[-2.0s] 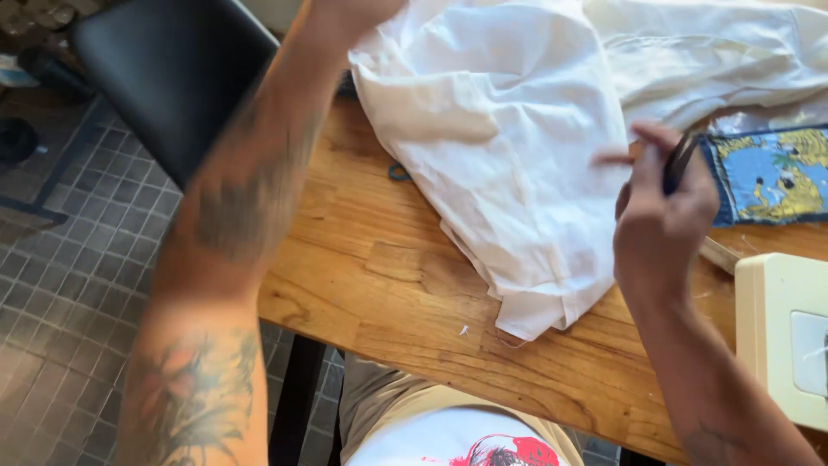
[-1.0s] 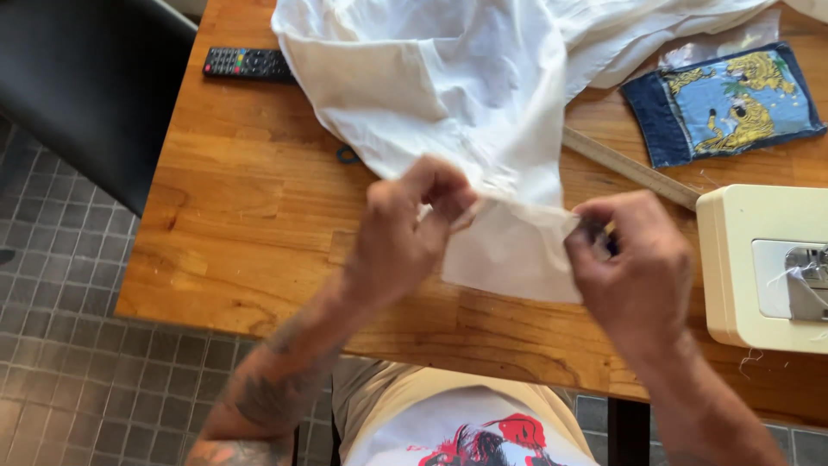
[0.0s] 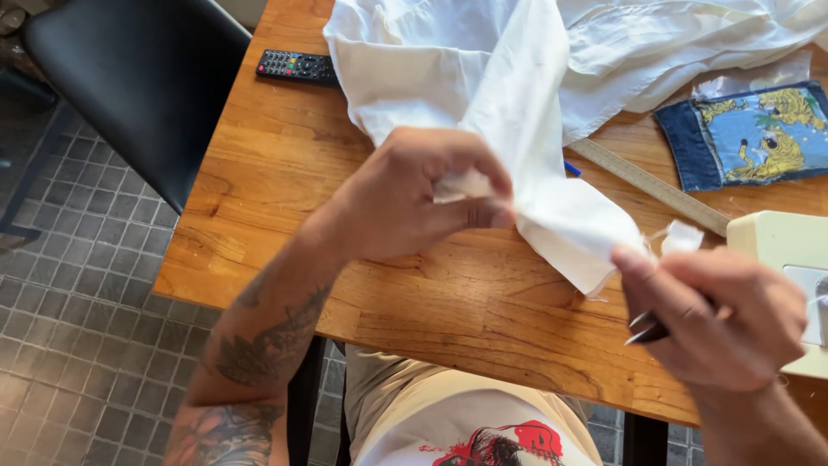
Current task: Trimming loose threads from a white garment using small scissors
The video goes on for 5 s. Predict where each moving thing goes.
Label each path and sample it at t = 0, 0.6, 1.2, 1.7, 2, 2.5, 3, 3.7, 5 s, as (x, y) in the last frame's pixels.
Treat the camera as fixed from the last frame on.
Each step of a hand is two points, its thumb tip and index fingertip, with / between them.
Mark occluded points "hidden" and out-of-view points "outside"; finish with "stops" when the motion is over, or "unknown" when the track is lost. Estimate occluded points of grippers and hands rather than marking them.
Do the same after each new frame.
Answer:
white garment: (505, 97) (488, 167) (488, 188) (488, 184) (486, 187) (490, 186) (491, 188) (489, 191) (484, 197)
small blue-handled thread snips: (653, 325) (528, 403) (514, 354) (511, 345) (514, 343) (513, 343) (516, 348) (554, 329) (565, 284)
left hand: (510, 221)/(505, 195) (469, 272)/(467, 263) (467, 289)/(465, 285) (471, 290)/(468, 284) (476, 299)/(476, 289) (482, 299)/(482, 289) (487, 302)/(488, 293) (475, 312)/(494, 296) (493, 292)/(496, 289)
right hand: (625, 262)/(626, 255) (512, 372)/(502, 351) (514, 335)/(484, 356) (507, 304)/(491, 355) (507, 307)/(497, 352) (507, 312)/(503, 355) (511, 317)/(508, 359) (507, 325)/(520, 320) (534, 292)/(535, 304)

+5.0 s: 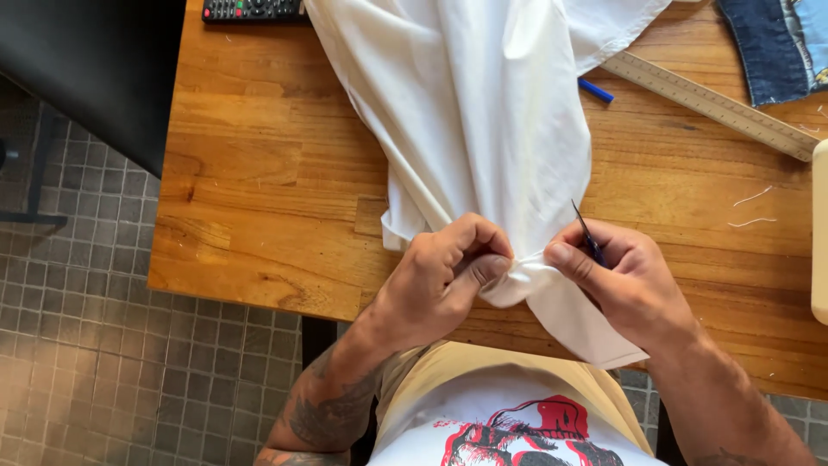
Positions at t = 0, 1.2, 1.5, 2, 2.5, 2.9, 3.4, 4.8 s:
small blue-handled thread snips: (590, 239) (550, 334) (549, 331) (551, 327) (552, 329) (553, 328) (553, 327) (603, 315)
left hand: (502, 261)/(505, 258) (512, 289)/(508, 264) (512, 292)/(504, 261) (515, 294)/(507, 267) (515, 291)/(507, 264) (518, 291)/(510, 266) (517, 289)/(508, 264) (533, 283)/(525, 280)
right hand: (552, 252)/(554, 264) (551, 315)/(541, 372) (550, 306)/(541, 365) (554, 303)/(538, 359) (555, 304)/(543, 364) (554, 301)/(543, 361) (554, 299)/(542, 356) (558, 299)/(576, 292)

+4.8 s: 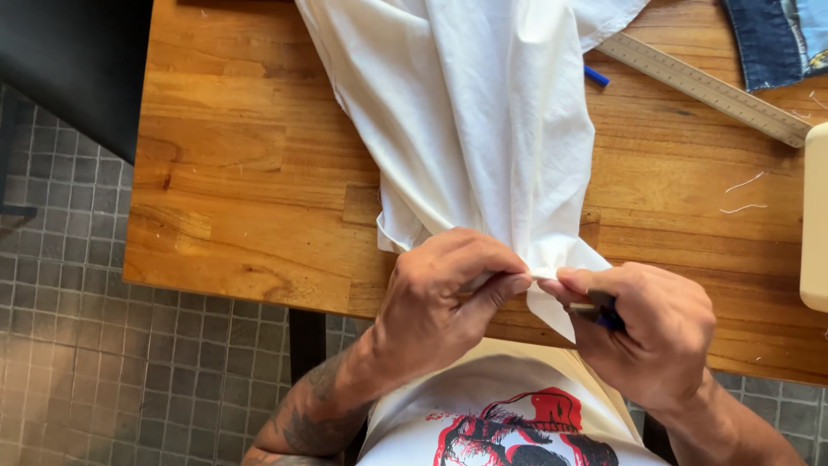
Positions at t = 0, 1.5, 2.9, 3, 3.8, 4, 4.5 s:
white garment: (481, 142) (492, 156) (492, 171) stops
small blue-handled thread snips: (598, 308) (550, 394) (570, 377) (572, 359) (544, 351) stops
left hand: (529, 277)/(520, 274) (509, 317)/(505, 309) (516, 338)/(504, 304) (516, 342)/(503, 307) (510, 350)/(496, 310) stops
right hand: (552, 292)/(571, 286) (518, 351)/(528, 334) (530, 387)/(547, 375) (563, 369)/(564, 387) (534, 373)/(550, 349) stops

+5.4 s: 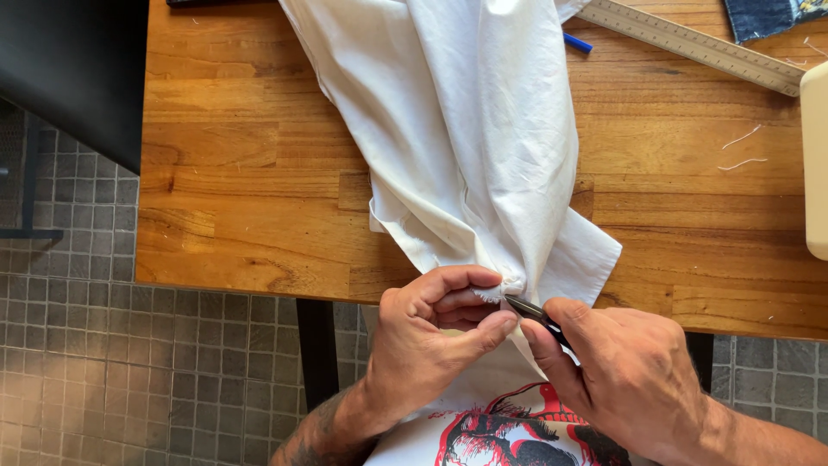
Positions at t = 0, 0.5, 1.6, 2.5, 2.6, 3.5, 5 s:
small blue-handled thread snips: (541, 317) (540, 318) (559, 309) (574, 294) (574, 296) (554, 311) (573, 273)
left hand: (512, 325)/(496, 282) (510, 322)/(495, 279) (500, 309)/(491, 273) (511, 298)/(511, 283) (514, 300)/(510, 288) (502, 306)/(490, 265) (511, 279)/(488, 255)
right hand: (531, 336)/(552, 325) (531, 333)/(551, 322) (537, 329)/(554, 299) (539, 304)/(551, 316) (540, 306)/(554, 319) (556, 333)/(559, 310) (542, 280)/(541, 284)

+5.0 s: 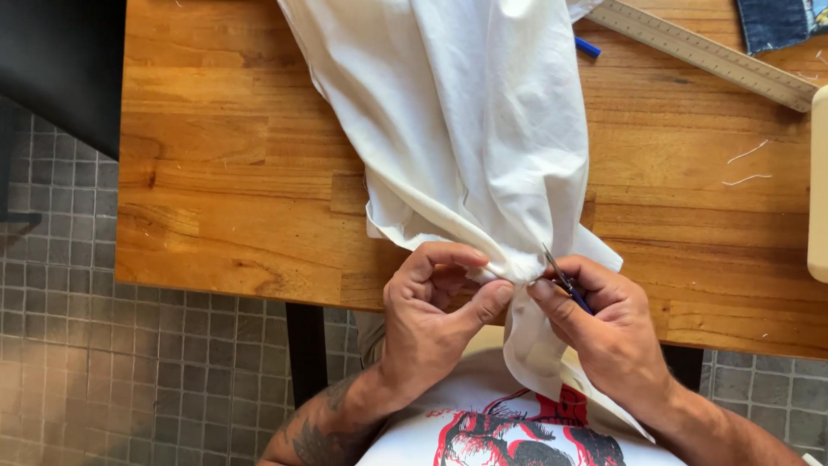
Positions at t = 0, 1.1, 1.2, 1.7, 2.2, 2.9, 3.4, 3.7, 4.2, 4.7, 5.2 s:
white garment: (479, 148) (474, 150) (474, 150) (474, 150) (475, 151) (464, 159) (464, 164) stops
small blue-handled thread snips: (568, 283) (548, 306) (539, 307) (531, 312) (532, 307) (538, 306) (550, 305) (556, 302) (548, 306) (546, 307) (540, 305)
left hand: (505, 291)/(482, 265) (488, 299)/(457, 284) (493, 304)/(458, 280) (498, 307)/(463, 277) (500, 308)/(464, 278) (509, 317)/(507, 286) (513, 315)/(513, 279) (512, 324)/(513, 276) (508, 324)/(512, 286) (507, 318)/(515, 287) (504, 316)/(509, 282)
right hand: (536, 289)/(535, 293) (562, 319)/(546, 350) (553, 321)/(541, 353) (545, 324)/(544, 361) (543, 319)/(551, 360) (557, 307)/(551, 353) (565, 307)/(570, 351) (576, 305)/(571, 351) (567, 307)/(576, 356) (560, 304)/(574, 356) (554, 311)/(565, 355)

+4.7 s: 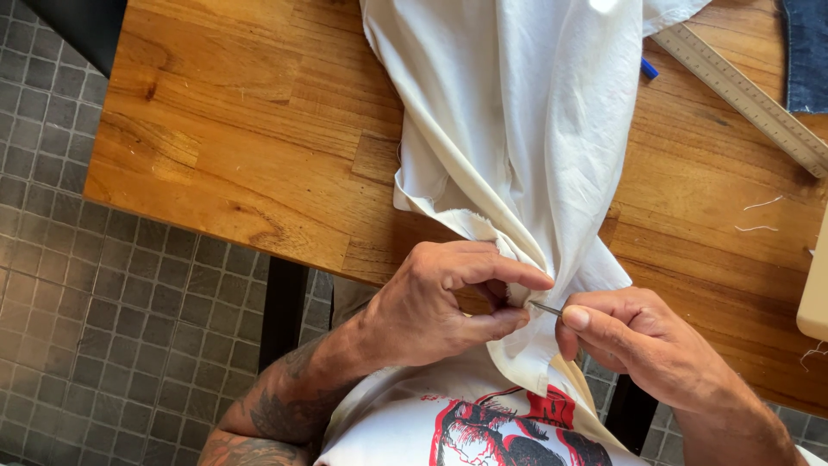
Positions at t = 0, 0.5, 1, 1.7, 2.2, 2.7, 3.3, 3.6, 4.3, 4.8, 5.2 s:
small blue-handled thread snips: (552, 311) (552, 308) (558, 313) (567, 338) (561, 325) (557, 322) (561, 321) (548, 307) (543, 304) (545, 303) (558, 316)
left hand: (527, 314)/(548, 284) (525, 312)/(541, 278) (517, 312)/(537, 275) (524, 303)/(530, 272) (526, 300)/(534, 262) (524, 300)/(537, 261) (529, 308)/(538, 264) (530, 314)/(542, 268) (531, 312)/(543, 261) (536, 311)/(541, 255) (533, 311)/(540, 254)
right hand: (571, 310)/(569, 362) (570, 316)/(565, 360) (577, 323)/(568, 365) (547, 343)/(569, 365) (550, 339)/(557, 340) (541, 333)/(560, 349) (548, 327)/(560, 359) (564, 320)/(546, 355) (561, 315)/(542, 355) (556, 320)/(540, 350) (548, 326)/(537, 340)

